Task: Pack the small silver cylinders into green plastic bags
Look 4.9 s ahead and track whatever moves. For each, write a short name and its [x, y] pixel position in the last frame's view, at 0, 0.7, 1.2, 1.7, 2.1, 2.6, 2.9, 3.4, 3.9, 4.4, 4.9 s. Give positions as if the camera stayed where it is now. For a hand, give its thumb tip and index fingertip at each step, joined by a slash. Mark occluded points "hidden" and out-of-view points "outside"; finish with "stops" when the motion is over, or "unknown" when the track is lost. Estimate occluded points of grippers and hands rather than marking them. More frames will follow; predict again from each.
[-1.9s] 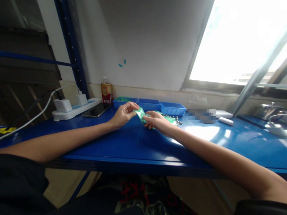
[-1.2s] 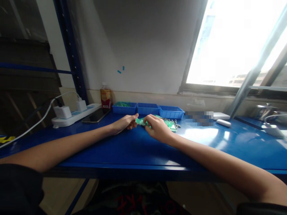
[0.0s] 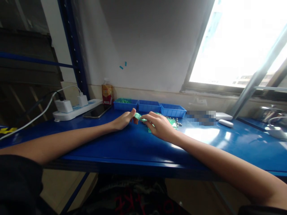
small green plastic bag: [139, 117] [126, 103] hidden hidden hidden hidden hidden hidden hidden hidden hidden
left hand: [139, 112]/[138, 125] [131, 105]/[129, 101] [141, 126]/[144, 123] [145, 126]/[144, 126] [145, 125]/[145, 127] [145, 127]/[147, 126] [144, 125]/[145, 125] [143, 125]/[145, 125] [143, 124]/[145, 124] [142, 125]/[142, 127] [144, 126]/[144, 126]
right hand: [145, 122]/[141, 120] [143, 131]/[143, 121] [146, 129]/[145, 122] [150, 128]/[146, 124] [146, 129]/[148, 127] [147, 126]/[149, 127] [145, 126]/[149, 128] [146, 125]/[149, 127] [146, 127]/[148, 127] stops

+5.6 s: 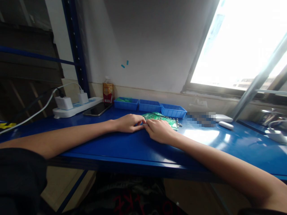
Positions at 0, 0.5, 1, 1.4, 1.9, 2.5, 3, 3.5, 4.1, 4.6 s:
right hand: [145, 126]/[148, 127] [147, 125]/[149, 127] [146, 127]/[149, 125] [147, 127]/[149, 126] [147, 125]/[149, 126] [147, 126]/[149, 124] [147, 124]/[149, 125] [147, 124]/[148, 125] [147, 125]/[147, 121] [147, 123]/[149, 125]

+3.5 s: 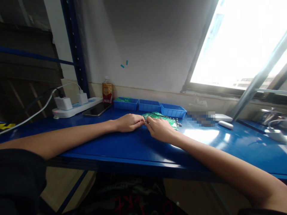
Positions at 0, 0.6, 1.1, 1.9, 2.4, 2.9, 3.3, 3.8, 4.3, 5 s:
bunch of small silver cylinders: [146, 122] [147, 122] hidden hidden hidden [145, 124] [143, 120] [141, 120] stops

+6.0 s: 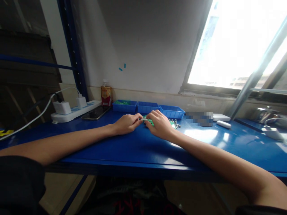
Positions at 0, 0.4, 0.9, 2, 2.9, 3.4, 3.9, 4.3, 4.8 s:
small green plastic bag: [148, 121] [152, 104] [145, 112] [142, 113] [143, 117] [139, 120] [142, 117] [143, 114] [139, 120]
left hand: [142, 122]/[143, 121] [142, 125]/[144, 124] [142, 122]/[145, 114] [141, 122]/[135, 128] [143, 125]/[143, 126] [141, 117]/[137, 122] [141, 118]/[140, 118] [143, 121]/[142, 124] [138, 116]/[138, 120]
right hand: [146, 121]/[147, 120] [152, 103]/[153, 102] [150, 105]/[152, 104] [149, 114]/[144, 110] [145, 118]/[144, 121] [140, 130]/[139, 128] [140, 124]/[147, 127] [144, 117]/[146, 122] [142, 127]/[140, 118]

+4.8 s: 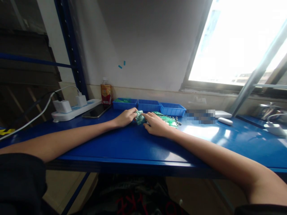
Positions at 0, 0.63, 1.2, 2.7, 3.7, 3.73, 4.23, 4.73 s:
small green plastic bag: [140, 118] [143, 121] [139, 123] [146, 117] [144, 113] [143, 113] [140, 117] [140, 117]
left hand: [138, 114]/[139, 117] [140, 123]/[143, 122] [138, 116]/[138, 122] [143, 125]/[145, 126] [140, 120]/[142, 121] [140, 120]/[142, 121] [142, 123]/[144, 127] [143, 128]/[144, 128]
right hand: [143, 124]/[141, 115] [143, 125]/[144, 123] [141, 131]/[138, 121] [145, 112]/[146, 118] [145, 115]/[144, 121] [147, 113]/[144, 119] [143, 122]/[144, 126] [142, 121]/[140, 120]

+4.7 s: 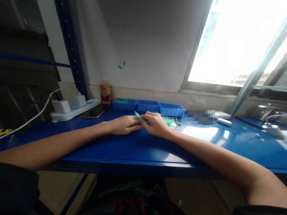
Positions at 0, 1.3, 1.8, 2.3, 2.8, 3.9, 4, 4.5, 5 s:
small green plastic bag: [139, 117] [142, 121] [142, 122] [144, 126] [140, 124] [143, 115] [142, 115] [143, 124] [146, 115]
left hand: [142, 129]/[144, 128] [140, 125]/[136, 127] [140, 126]/[135, 129] [138, 123]/[140, 122] [137, 119]/[139, 119] [142, 119]/[138, 118] [142, 118]/[139, 117] [137, 118]/[139, 118] [139, 110]/[141, 118]

